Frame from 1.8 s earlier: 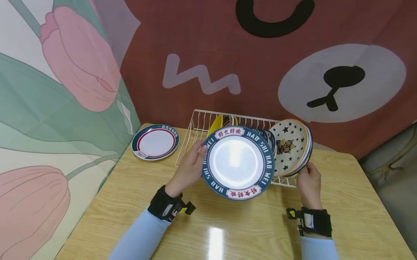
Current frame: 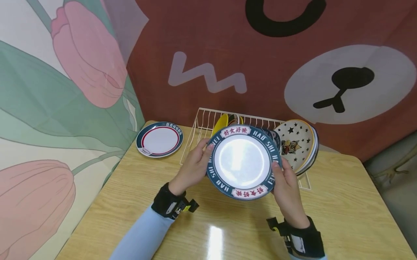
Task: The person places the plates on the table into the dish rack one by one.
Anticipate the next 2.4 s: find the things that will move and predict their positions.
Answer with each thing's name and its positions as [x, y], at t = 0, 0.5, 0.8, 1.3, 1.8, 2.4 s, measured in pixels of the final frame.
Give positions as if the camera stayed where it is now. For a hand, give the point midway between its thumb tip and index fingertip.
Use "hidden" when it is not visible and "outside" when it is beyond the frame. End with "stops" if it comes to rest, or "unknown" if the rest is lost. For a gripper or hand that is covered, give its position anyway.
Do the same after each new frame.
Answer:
blue-rimmed plate with HAO SHI HAO WEI lettering: [243, 162] [247, 160] [253, 158] [261, 153] [246, 134] [217, 124]
left hand: [216, 143] [201, 138] [188, 139] [188, 148] stops
right hand: [276, 157] [280, 156] [286, 156] [293, 154] [276, 130] [232, 106]

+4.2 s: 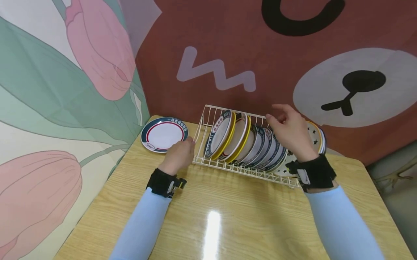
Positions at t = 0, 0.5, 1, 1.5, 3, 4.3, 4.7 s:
left hand: [195, 145] [195, 145] [196, 145] [195, 146] [193, 138] [150, 148] [147, 140]
right hand: [272, 110] [327, 141] [321, 168] [317, 169] stops

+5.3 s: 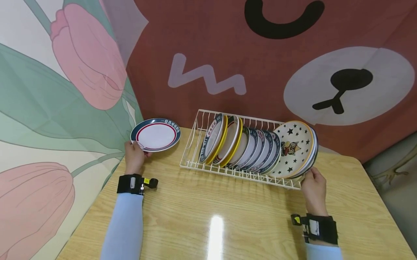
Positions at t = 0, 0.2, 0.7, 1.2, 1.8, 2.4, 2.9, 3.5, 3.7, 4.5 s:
blue-rimmed plate with red ring: [156, 135] [155, 129] [172, 122] [212, 138] [243, 164] [242, 161] [244, 164] [246, 165] [249, 164] [260, 158]
left hand: [135, 141] [134, 135] [145, 122] [182, 127] [215, 144] [214, 143] [216, 144] [218, 144] [208, 140] [189, 151]
right hand: [309, 168] [309, 168] [310, 168] [310, 167] [310, 167] [328, 160] [279, 160] [278, 162] [281, 161] [294, 158]

